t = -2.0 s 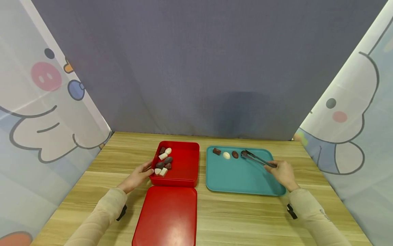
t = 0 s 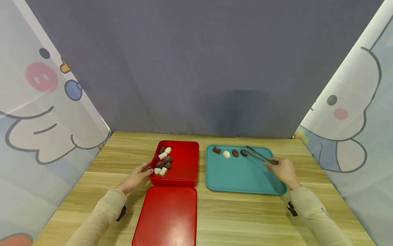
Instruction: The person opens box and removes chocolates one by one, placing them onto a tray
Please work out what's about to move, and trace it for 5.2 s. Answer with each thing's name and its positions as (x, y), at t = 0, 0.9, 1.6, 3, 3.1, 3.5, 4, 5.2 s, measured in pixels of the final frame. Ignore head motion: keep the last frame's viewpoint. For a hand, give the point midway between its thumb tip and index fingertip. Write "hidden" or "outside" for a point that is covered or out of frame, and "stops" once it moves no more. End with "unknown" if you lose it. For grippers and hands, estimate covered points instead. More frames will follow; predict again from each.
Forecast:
dark metal tongs: (261, 156) (238, 150) (210, 157) (178, 170) (178, 170) (177, 170) (176, 169) (189, 162)
white rectangular chocolate: (163, 172) (163, 172) (163, 172) (163, 172) (163, 172) (163, 172) (163, 170) (173, 160)
right hand: (270, 163) (247, 157) (217, 164) (183, 174) (183, 174) (182, 175) (181, 174) (195, 168)

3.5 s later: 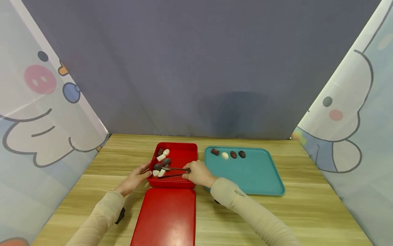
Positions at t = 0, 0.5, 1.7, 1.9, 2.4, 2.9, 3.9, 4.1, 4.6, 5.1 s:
dark metal tongs: (176, 172) (175, 171) (188, 164) (194, 159) (218, 151) (231, 155) (235, 164) stops
white rectangular chocolate: (161, 173) (162, 172) (171, 162) (177, 155) (199, 145) (213, 150) (219, 160) stops
right hand: (181, 177) (180, 176) (194, 170) (201, 166) (224, 158) (239, 162) (242, 170) stops

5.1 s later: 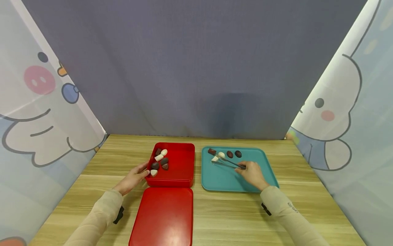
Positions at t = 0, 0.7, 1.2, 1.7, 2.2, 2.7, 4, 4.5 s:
dark metal tongs: (230, 163) (226, 159) (210, 157) (187, 163) (179, 166) (178, 167) (178, 168) (182, 164)
right hand: (237, 171) (234, 167) (216, 166) (193, 170) (185, 172) (182, 171) (180, 172) (185, 169)

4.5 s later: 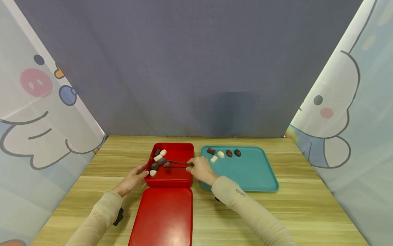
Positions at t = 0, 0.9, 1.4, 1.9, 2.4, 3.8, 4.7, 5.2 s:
dark metal tongs: (181, 165) (202, 155) (217, 152) (228, 155) (232, 159) (241, 167) (241, 161) (223, 155)
brown heart-shaped chocolate: (167, 165) (185, 153) (199, 149) (210, 151) (215, 154) (225, 164) stops
right hand: (184, 170) (207, 162) (223, 160) (235, 162) (240, 166) (249, 174) (248, 168) (230, 163)

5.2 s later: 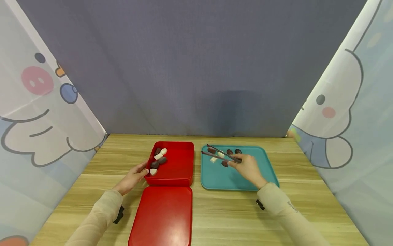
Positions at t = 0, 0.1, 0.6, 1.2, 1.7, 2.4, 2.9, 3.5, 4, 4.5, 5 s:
dark metal tongs: (223, 154) (219, 155) (202, 157) (186, 159) (185, 159) (179, 160) (176, 161) (176, 160) (176, 160) (178, 159) (182, 159)
right hand: (231, 162) (225, 162) (207, 164) (192, 165) (190, 164) (183, 164) (180, 164) (179, 164) (179, 164) (181, 164) (187, 165)

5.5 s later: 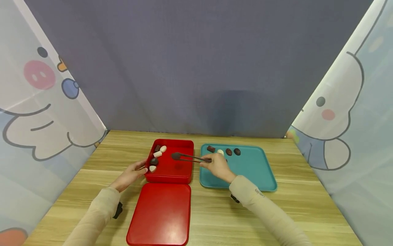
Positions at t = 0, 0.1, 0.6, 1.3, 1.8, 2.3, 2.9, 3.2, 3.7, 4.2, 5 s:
dark metal tongs: (193, 159) (196, 158) (209, 155) (226, 158) (237, 161) (245, 162) (252, 163) (253, 164) stops
dark oblong chocolate: (176, 156) (178, 155) (190, 151) (207, 152) (218, 154) (227, 154) (233, 156) (234, 157) (235, 159) stops
right hand: (199, 165) (201, 165) (216, 163) (234, 166) (245, 168) (253, 169) (259, 170) (261, 172) (262, 173) stops

